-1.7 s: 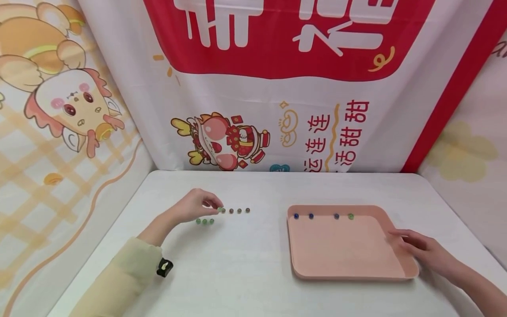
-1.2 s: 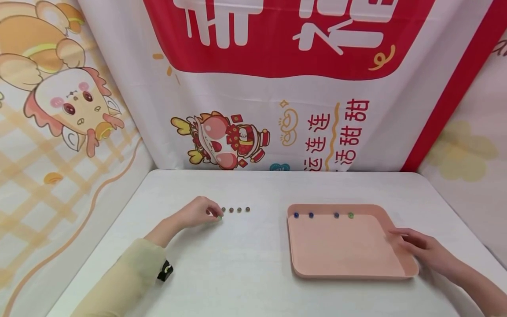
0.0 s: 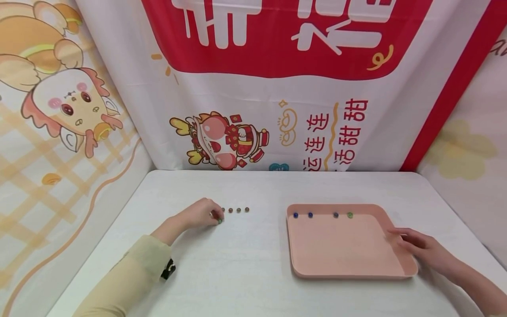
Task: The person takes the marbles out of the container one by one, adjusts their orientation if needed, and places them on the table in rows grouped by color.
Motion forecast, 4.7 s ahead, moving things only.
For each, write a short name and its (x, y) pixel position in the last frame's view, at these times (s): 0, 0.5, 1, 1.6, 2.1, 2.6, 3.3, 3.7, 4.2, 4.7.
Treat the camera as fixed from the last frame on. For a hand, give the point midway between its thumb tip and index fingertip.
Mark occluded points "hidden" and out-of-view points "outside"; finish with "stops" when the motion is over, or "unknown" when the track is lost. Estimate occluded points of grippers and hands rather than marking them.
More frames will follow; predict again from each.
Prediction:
green glass marble: (349, 215) (349, 215) (349, 215) (349, 215) (349, 215) (349, 215) (349, 215) (349, 218) (347, 225) (344, 219)
left hand: (217, 221) (217, 202) (247, 196) (295, 197) (324, 201) (346, 207) (348, 217) (346, 219) (342, 224) (342, 220)

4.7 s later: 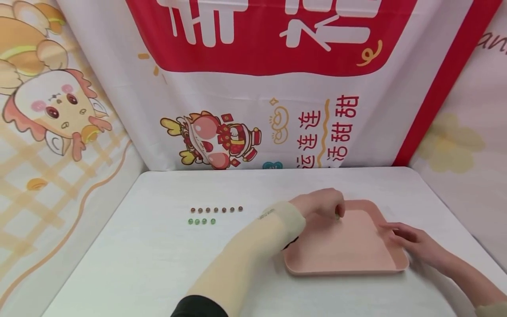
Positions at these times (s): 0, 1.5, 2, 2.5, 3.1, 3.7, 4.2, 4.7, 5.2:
green glass marble: (337, 217) (288, 211) (260, 204) (236, 210) (220, 215) (222, 222) stops
left hand: (335, 217) (286, 212) (259, 206) (234, 210) (219, 215) (219, 222) (219, 222) (219, 222) (221, 202)

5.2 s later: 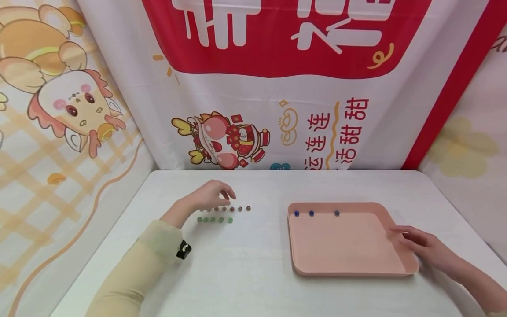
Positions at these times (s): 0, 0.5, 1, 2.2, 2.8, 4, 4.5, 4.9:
blue glass marble: (296, 213) (296, 213) (296, 213) hidden (298, 213) (299, 217) (285, 211) (263, 211)
left hand: (230, 201) (262, 201) (291, 213) (297, 215) (297, 213) (297, 218) (284, 211) (262, 212)

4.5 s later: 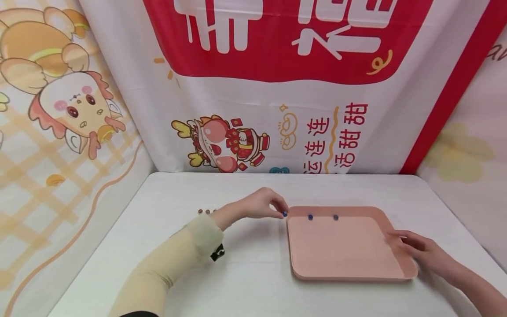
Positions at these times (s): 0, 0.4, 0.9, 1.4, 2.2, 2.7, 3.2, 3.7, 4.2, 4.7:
blue glass marble: (284, 214) (263, 214) (229, 213) (200, 218) (194, 231) stops
left hand: (283, 215) (261, 215) (228, 213) (198, 219) (191, 232) (191, 234) (192, 234) (190, 211) (225, 191) (270, 197)

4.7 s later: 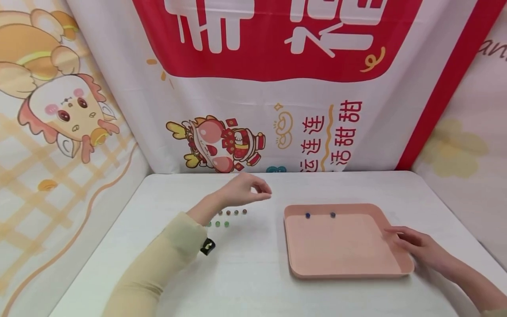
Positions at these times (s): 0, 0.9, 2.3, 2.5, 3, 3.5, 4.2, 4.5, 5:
blue glass marble: (307, 216) (307, 216) (307, 219) (307, 220) (303, 219) (291, 216) (244, 210) (223, 216) (201, 226)
left hand: (266, 197) (309, 212) (305, 221) (304, 222) (300, 222) (289, 218) (243, 212) (222, 217) (199, 226)

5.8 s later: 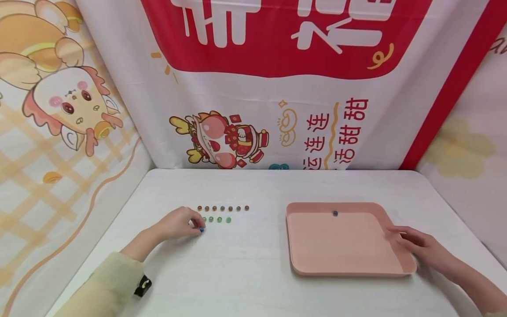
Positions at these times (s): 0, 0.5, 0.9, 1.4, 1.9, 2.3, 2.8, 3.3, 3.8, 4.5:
left hand: (198, 230) (198, 231) (199, 230) (201, 207) (236, 201) (267, 206) (301, 209) (323, 213) (332, 216) (329, 218)

